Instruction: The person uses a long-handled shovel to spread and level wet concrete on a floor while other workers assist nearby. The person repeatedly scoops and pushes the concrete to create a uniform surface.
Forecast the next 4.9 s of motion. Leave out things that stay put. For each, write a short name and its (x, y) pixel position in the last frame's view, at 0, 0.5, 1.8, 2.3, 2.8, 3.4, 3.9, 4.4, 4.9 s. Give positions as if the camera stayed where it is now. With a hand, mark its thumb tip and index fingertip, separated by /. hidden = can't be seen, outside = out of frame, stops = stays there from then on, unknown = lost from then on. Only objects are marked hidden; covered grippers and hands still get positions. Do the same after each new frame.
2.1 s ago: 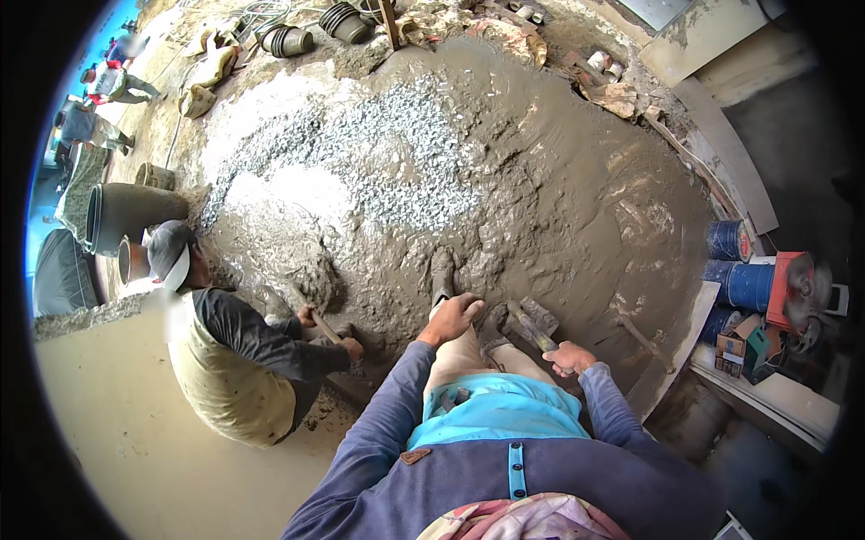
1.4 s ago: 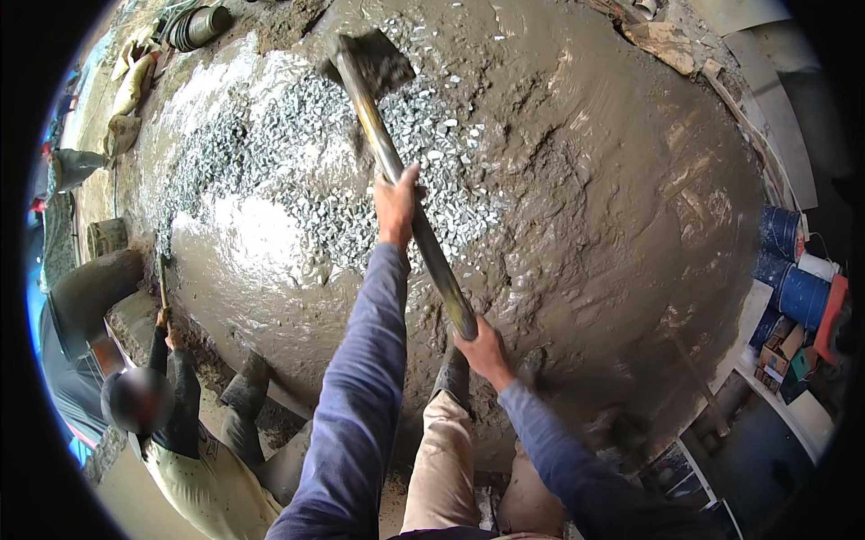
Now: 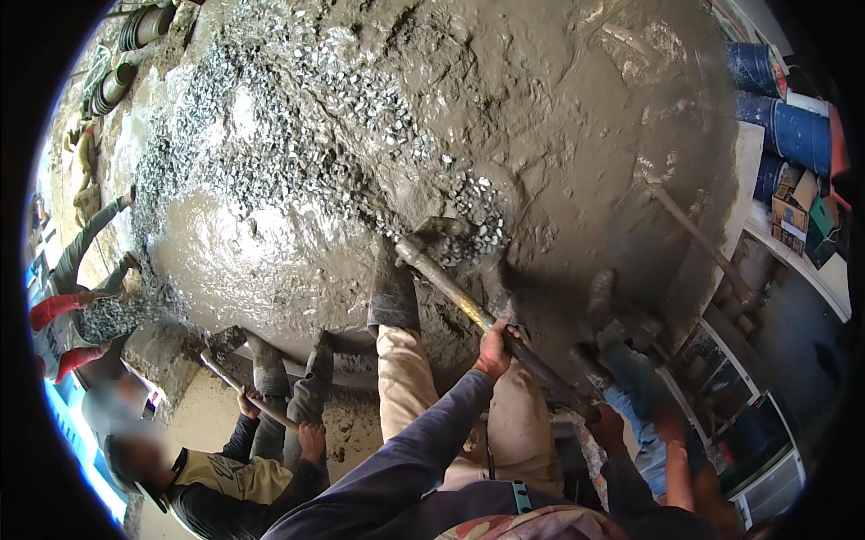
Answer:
long wooden-handled hoe-style shovel: (470, 308) (293, 180) (458, 295) (357, 190) (176, 166) (242, 212) (410, 268) (433, 263) (184, 194)
left hand: (505, 309)/(506, 321) (319, 169)/(323, 179) (504, 303)/(505, 311) (396, 188)/(402, 198) (212, 166)/(193, 179) (274, 204)/(268, 217) (457, 263)/(458, 268) (468, 267)/(474, 283) (202, 183)/(210, 190)
right hand: (586, 418)/(594, 405) (458, 279)/(466, 262) (586, 394)/(594, 379) (531, 301)/(539, 280) (233, 203)/(237, 190) (340, 291)/(347, 272) (575, 323)/(580, 306) (584, 375)/(595, 359) (302, 244)/(308, 231)

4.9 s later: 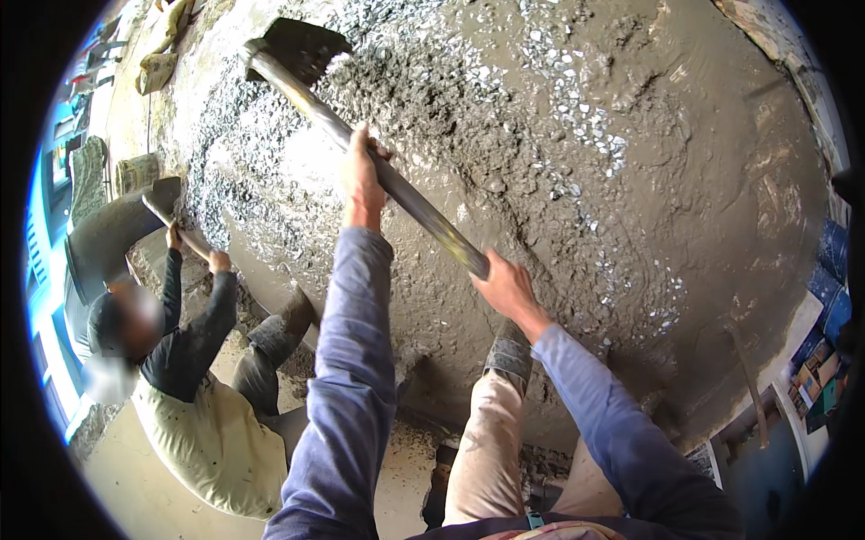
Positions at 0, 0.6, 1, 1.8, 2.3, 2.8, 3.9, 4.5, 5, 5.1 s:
long wooden-handled hoe-style shovel: (331, 124) (338, 190) (517, 308) (526, 292) (266, 140) (340, 238) (553, 227) (414, 11) (533, 227) (559, 276)
left hand: (368, 125)/(372, 140) (363, 194)/(352, 200) (545, 304)/(541, 309) (561, 299)/(558, 314) (304, 150)/(285, 160) (375, 245)/(370, 254) (598, 269)/(590, 278) (448, 86)/(421, 73) (547, 225)/(512, 221) (572, 268)/(558, 271)
right hand: (475, 273)/(485, 259) (435, 326)/(441, 314) (622, 423)/(630, 403) (618, 431)/(630, 420) (349, 241)/(356, 232) (441, 360)/(448, 344) (593, 412)/(606, 401) (441, 138)/(452, 132) (578, 405)/(589, 384) (603, 435)/(613, 415)

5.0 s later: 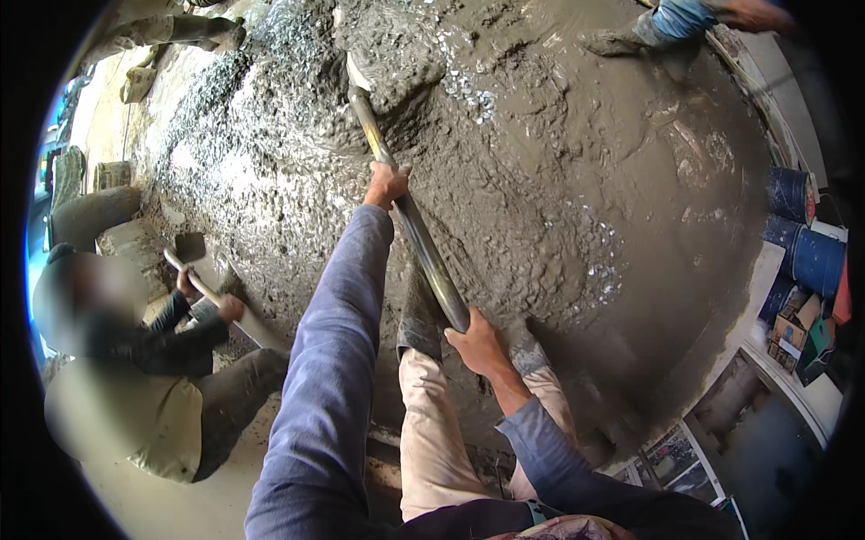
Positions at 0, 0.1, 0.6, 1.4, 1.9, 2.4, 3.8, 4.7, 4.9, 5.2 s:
long wooden-handled hoe-style shovel: (381, 155) (413, 199) (512, 362) (448, 349) (498, 341) (604, 363) (602, 361) (592, 374) (568, 376) (528, 397)
left hand: (410, 167)/(384, 171) (439, 204)/(430, 211) (548, 375)/(548, 379) (476, 344)/(476, 351) (520, 349)/(516, 361) (361, 440)/(369, 437) (381, 448)/(388, 442) (363, 444)/(374, 435) (356, 411)/(369, 402) (490, 372)/(498, 375)
right hand: (450, 331)/(467, 315) (499, 379)/(513, 361) (603, 485)/(614, 473) (580, 472)/(592, 462) (611, 485)/(628, 466) (655, 410)/(668, 386) (660, 389)/(668, 392) (626, 412)/(636, 415) (594, 420)/(610, 429) (573, 482)/(589, 478)

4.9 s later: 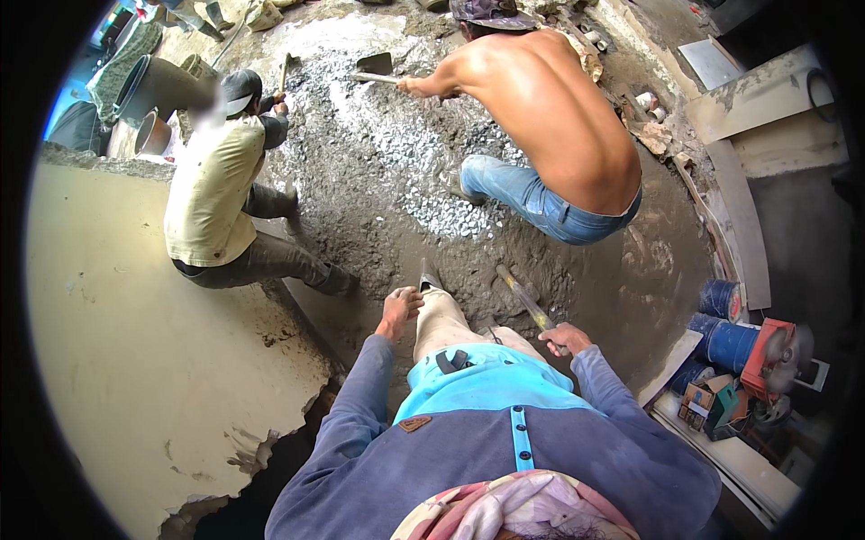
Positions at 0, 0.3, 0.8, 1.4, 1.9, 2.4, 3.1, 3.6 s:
long wooden-handled hoe-style shovel: (530, 305) (512, 298) (460, 297) (459, 288) (512, 277) (536, 105) (497, 165) (503, 183)
left hand: (411, 289)/(417, 290) (489, 295)/(488, 306) (480, 293)/(477, 301) (468, 284)/(466, 294) (523, 292)/(517, 297) (537, 126)/(528, 118) (498, 183)/(488, 183) (509, 214)/(502, 214)
right hand: (540, 339)/(549, 347) (529, 354)/(537, 360) (549, 402)/(560, 393) (549, 385)/(557, 376) (509, 408)/(521, 406) (509, 160)/(513, 164) (465, 247)/(474, 253) (453, 290)/(461, 293)

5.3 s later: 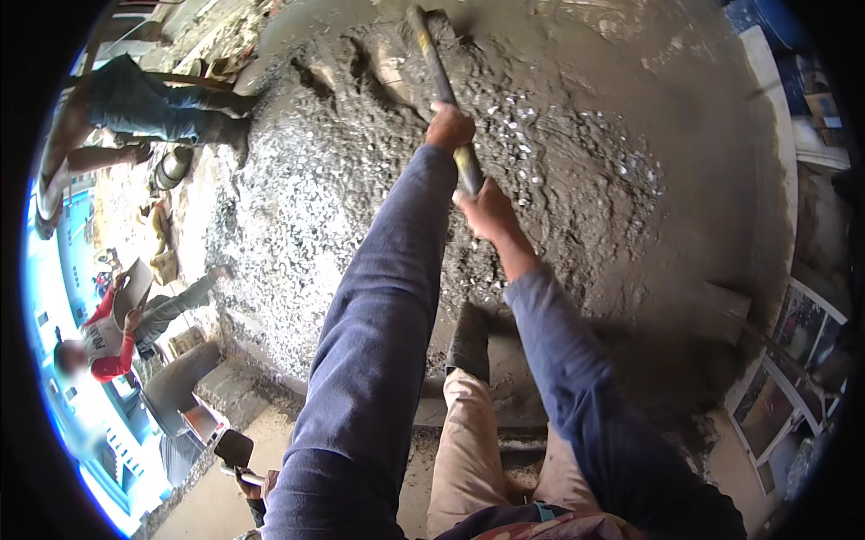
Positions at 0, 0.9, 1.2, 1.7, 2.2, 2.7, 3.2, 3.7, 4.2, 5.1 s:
long wooden-handled hoe-style shovel: (439, 78) (526, 86) (533, 198) (613, 244) (593, 231) (560, 267) (581, 176) (563, 350) (660, 255) (687, 395)
left hand: (466, 122)/(435, 111) (548, 137)/(532, 134) (533, 223)/(525, 229) (611, 292)/(602, 295) (591, 256)/(571, 243) (568, 326)/(558, 328) (583, 208)/(565, 192) (565, 393)/(556, 397) (645, 268)/(635, 283) (635, 377)/(616, 374)
right hand: (459, 194)/(478, 195) (517, 255)/(530, 253) (519, 382)/(530, 377) (547, 440)/(560, 430) (555, 383)/(573, 375) (521, 460)/(537, 451) (570, 320)/(582, 310) (527, 510)/(542, 496) (603, 369)/(618, 364) (628, 495)/(627, 489)

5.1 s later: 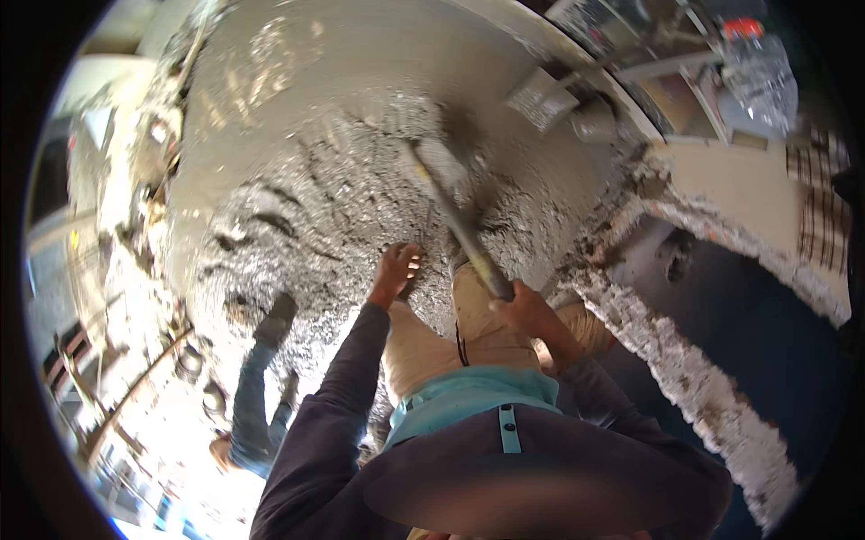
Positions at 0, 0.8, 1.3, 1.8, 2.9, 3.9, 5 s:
long wooden-handled hoe-style shovel: (450, 213) (408, 157) (380, 120) (253, 95) (243, 78) (233, 83) (217, 61)
left hand: (409, 244)/(413, 250) (413, 348)/(423, 351) (328, 301)/(337, 299) (218, 253)/(229, 251) (313, 123)/(328, 126) (286, 150)/(298, 146) (371, 93)/(378, 90)
right hand: (496, 304)/(509, 297) (569, 231)/(576, 236) (418, 132)/(437, 136) (279, 101)/(286, 96) (261, 73)/(267, 68) (246, 78)/(257, 72) (196, 34)/(197, 26)

